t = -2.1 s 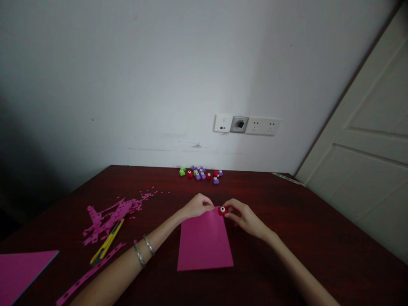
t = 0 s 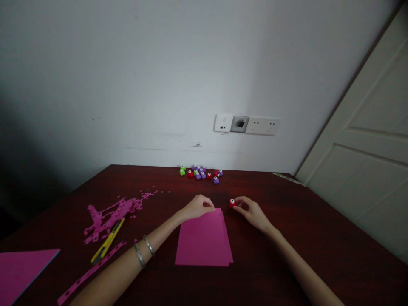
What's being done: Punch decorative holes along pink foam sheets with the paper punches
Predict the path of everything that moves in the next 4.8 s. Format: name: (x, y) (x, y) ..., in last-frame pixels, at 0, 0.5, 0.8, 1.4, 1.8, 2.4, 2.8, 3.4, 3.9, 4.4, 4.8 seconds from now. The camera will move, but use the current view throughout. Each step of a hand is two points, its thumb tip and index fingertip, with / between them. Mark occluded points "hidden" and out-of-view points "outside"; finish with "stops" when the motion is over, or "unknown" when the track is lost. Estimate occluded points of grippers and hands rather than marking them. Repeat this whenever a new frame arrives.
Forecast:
green paper punch: (182, 173) (182, 173) (182, 173) (182, 173) (182, 173) (182, 173) (183, 172) (185, 170) (208, 182) (214, 203) (218, 212)
left hand: (214, 209)/(215, 211) (214, 210)/(214, 212) (214, 210)/(214, 213) (215, 210)/(215, 211) (206, 197)/(207, 197) (183, 176)/(180, 174) (184, 175)/(182, 173) (187, 171)/(183, 174) (203, 185)/(203, 182) (211, 205)/(209, 200) (215, 215)/(213, 208)
right hand: (235, 206)/(234, 202) (234, 209)/(233, 206) (233, 210)/(233, 207) (233, 211)/(233, 207) (240, 202)/(239, 200) (243, 200)/(241, 203) (243, 201)/(241, 204) (243, 201)/(241, 204) (242, 202)/(240, 205) (245, 200)/(244, 202) (224, 216)/(221, 205)

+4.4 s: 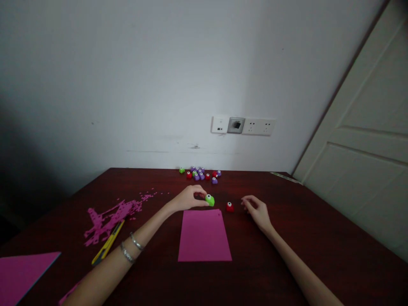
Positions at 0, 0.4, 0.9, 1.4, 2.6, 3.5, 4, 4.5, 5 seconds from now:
green paper punch: (210, 201) (214, 208) (218, 216) (230, 214) (219, 229) (226, 213) stops
left hand: (209, 205)/(207, 200) (213, 214)/(212, 208) (217, 224)/(216, 214) (206, 220)/(203, 209) (203, 209)/(206, 211) stops
right hand: (243, 199)/(242, 201) (222, 215)/(219, 204) (221, 222)/(219, 217) (232, 221)/(231, 216) (222, 239)/(220, 233) (229, 219)/(230, 214) stops

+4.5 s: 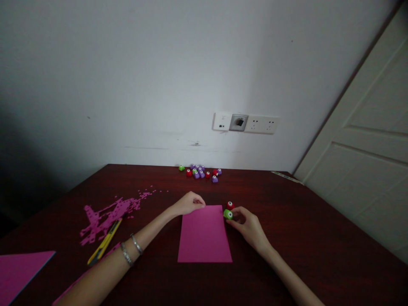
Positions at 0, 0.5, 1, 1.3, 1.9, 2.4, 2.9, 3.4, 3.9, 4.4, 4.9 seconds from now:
green paper punch: (228, 214) (228, 215) (228, 215) (227, 215) (227, 216) (225, 218) (223, 220) stops
left hand: (204, 207)/(206, 208) (204, 207)/(206, 209) (204, 207)/(207, 208) (204, 207)/(206, 208) (204, 206)/(205, 208) (204, 206)/(206, 208) (205, 208)/(206, 210) (204, 212)/(207, 213) (212, 254)/(216, 213) (213, 253)/(217, 212) (218, 226)/(216, 203)
right hand: (228, 219)/(230, 216) (228, 219)/(230, 216) (228, 220)/(230, 217) (227, 220)/(229, 217) (227, 221)/(228, 217) (226, 222)/(226, 218) (224, 225)/(223, 220) (224, 226)/(222, 221) (224, 227)/(222, 221) (225, 227)/(221, 222) (229, 217)/(232, 215)

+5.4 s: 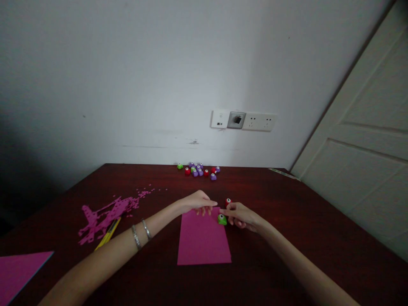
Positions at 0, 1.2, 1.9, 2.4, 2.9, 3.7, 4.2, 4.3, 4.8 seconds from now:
left hand: (219, 204)/(211, 212) (229, 217)/(216, 226) (226, 219)/(215, 224) (225, 218)/(215, 222) (217, 237)/(217, 220) stops
right hand: (219, 210)/(228, 214) (218, 217)/(221, 219) (217, 214)/(223, 212) (218, 215)/(226, 214) (221, 215)/(224, 214) (223, 227)/(221, 219) (223, 224)/(222, 221) (223, 224)/(223, 221) (229, 221)/(230, 220)

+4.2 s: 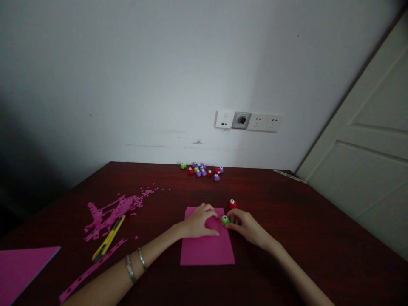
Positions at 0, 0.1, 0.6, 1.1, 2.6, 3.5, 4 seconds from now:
green paper punch: (225, 220) (226, 221) (231, 221) (244, 216) (240, 216) stops
left hand: (221, 238)/(221, 220) (221, 238)/(221, 220) (220, 238)/(221, 220) (221, 238)/(221, 221) (219, 217)/(218, 211) (183, 170)/(180, 170) (185, 168)/(181, 169)
right hand: (226, 225)/(226, 222) (227, 225)/(226, 222) (233, 223)/(233, 221) (244, 218)/(247, 217) (252, 204)/(254, 210) stops

